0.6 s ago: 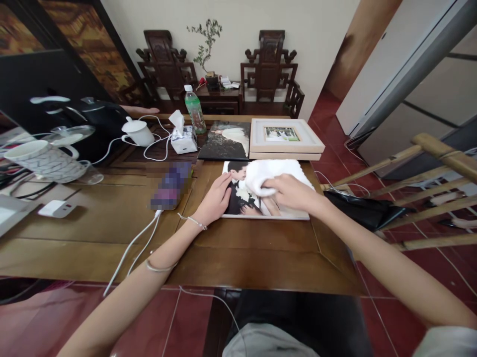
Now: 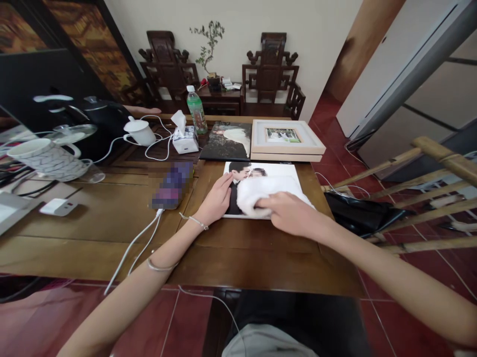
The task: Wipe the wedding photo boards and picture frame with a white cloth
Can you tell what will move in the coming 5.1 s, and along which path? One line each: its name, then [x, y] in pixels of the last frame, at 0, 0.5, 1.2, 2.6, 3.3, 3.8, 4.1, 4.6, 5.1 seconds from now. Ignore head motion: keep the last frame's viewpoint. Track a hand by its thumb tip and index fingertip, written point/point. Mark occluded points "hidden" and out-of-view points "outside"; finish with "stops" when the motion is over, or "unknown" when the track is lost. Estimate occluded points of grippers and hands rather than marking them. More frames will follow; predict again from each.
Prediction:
white fluffy cloth: [268, 195] [262, 164] [266, 193] [256, 165] [294, 173] [299, 206] [289, 173] [295, 185] [298, 217]
right hand: [276, 212]/[255, 211] [260, 177]/[248, 177] [273, 211]/[252, 211] [255, 177]/[240, 173] [303, 192]/[281, 188] [315, 234]/[289, 234] [300, 189]/[278, 186] [306, 203]/[282, 201] [314, 245]/[282, 242]

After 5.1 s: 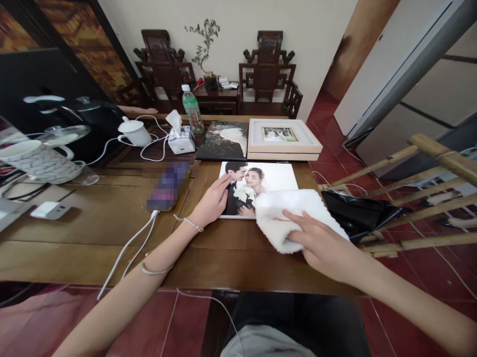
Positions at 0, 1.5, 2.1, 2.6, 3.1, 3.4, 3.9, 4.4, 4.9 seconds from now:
white fluffy cloth: [294, 216] [272, 185] [268, 180] [271, 217] [256, 166] [261, 177] [268, 215] [255, 173] [267, 215]
right hand: [311, 244]/[279, 242] [279, 203]/[257, 200] [270, 197]/[252, 195] [277, 245]/[249, 241] [254, 180]/[241, 179] [259, 192]/[242, 190] [271, 241]/[245, 239] [252, 190]/[236, 190] [278, 238]/[251, 243]

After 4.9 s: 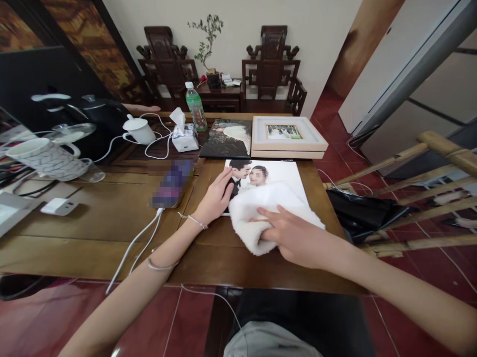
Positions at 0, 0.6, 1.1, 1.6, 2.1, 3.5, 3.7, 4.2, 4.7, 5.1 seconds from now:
white fluffy cloth: [271, 213] [252, 162] [271, 163] [304, 190] [303, 200] [291, 187] [286, 167] [292, 188] [291, 207] [276, 165]
right hand: [283, 236]/[255, 241] [250, 172]/[235, 173] [273, 172]/[258, 175] [318, 212]/[293, 209] [323, 223]/[295, 219] [307, 205]/[279, 204] [297, 180]/[274, 179] [307, 207]/[279, 205] [306, 232]/[274, 228] [283, 179]/[264, 179]

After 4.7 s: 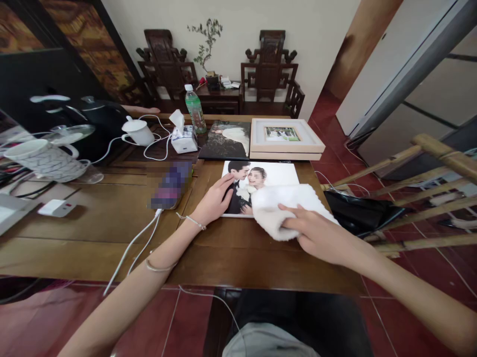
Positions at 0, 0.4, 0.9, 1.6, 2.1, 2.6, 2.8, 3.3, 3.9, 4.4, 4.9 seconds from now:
white fluffy cloth: [289, 208] [275, 167] [279, 192] [269, 175] [268, 170] [276, 221] [272, 203] [259, 164] [272, 215] [268, 178] [251, 194]
left hand: [233, 189]/[238, 179] [233, 189]/[237, 179] [232, 189]/[237, 179] [233, 189]/[238, 179] [233, 189]/[237, 179] [233, 189]/[238, 178] [232, 188]/[237, 176] [230, 188]/[237, 177] [231, 188]/[237, 177] [231, 188]/[238, 177] [221, 179]/[225, 163]
right hand: [304, 232]/[272, 229] [281, 180]/[262, 180] [289, 213]/[263, 209] [273, 190]/[255, 190] [269, 186]/[254, 187] [286, 247]/[257, 249] [278, 221]/[253, 220] [257, 177]/[245, 176] [276, 241]/[251, 240] [271, 193]/[252, 190] [252, 213]/[232, 219]

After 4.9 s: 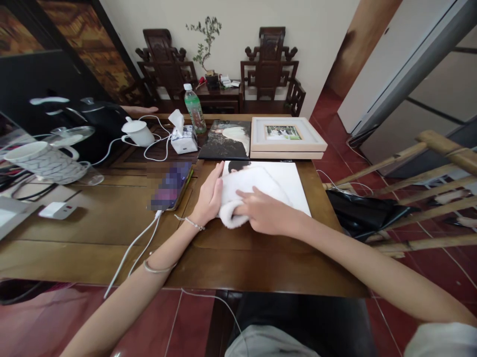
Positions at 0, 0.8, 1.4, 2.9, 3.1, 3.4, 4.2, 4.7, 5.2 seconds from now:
white fluffy cloth: [252, 194] [255, 164] [283, 163] [295, 184] [300, 216] [289, 201] [273, 200] [270, 209] [256, 176]
left hand: [221, 179]/[225, 163] [236, 190]/[241, 179] [236, 190]/[241, 179] [236, 191]/[240, 180] [236, 190]/[241, 179] [236, 190]/[240, 180] [232, 189]/[240, 177] [233, 190]/[240, 178] [226, 181]/[230, 162]
right hand: [253, 213]/[232, 219] [257, 177]/[242, 175] [293, 179]/[272, 176] [308, 206]/[281, 202] [321, 246]/[290, 245] [304, 223]/[274, 221] [280, 227]/[254, 224] [286, 230]/[255, 226] [251, 201]/[234, 196]

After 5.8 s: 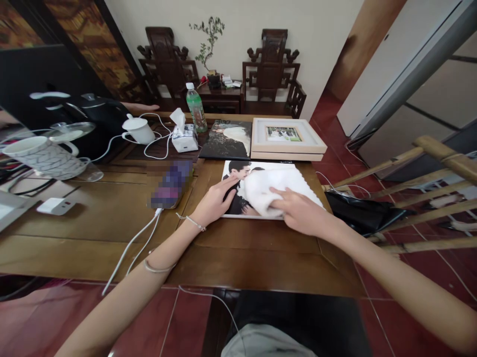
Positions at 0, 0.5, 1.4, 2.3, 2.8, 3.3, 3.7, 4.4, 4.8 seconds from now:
white fluffy cloth: [277, 190] [244, 164] [301, 221] [281, 172] [274, 209] [259, 165] [253, 193] [299, 188] [252, 191]
left hand: [237, 190]/[243, 180] [236, 191]/[243, 183] [237, 191]/[241, 181] [236, 191]/[242, 181] [236, 191]/[242, 181] [232, 184]/[239, 178] [221, 178]/[228, 167] [237, 189]/[241, 177] [211, 175]/[225, 168]
right hand: [289, 211]/[263, 209] [242, 175]/[226, 175] [320, 256]/[294, 258] [280, 190]/[261, 186] [286, 233]/[255, 232] [257, 180]/[239, 174] [255, 216]/[235, 221] [298, 212]/[277, 204] [236, 223]/[231, 219]

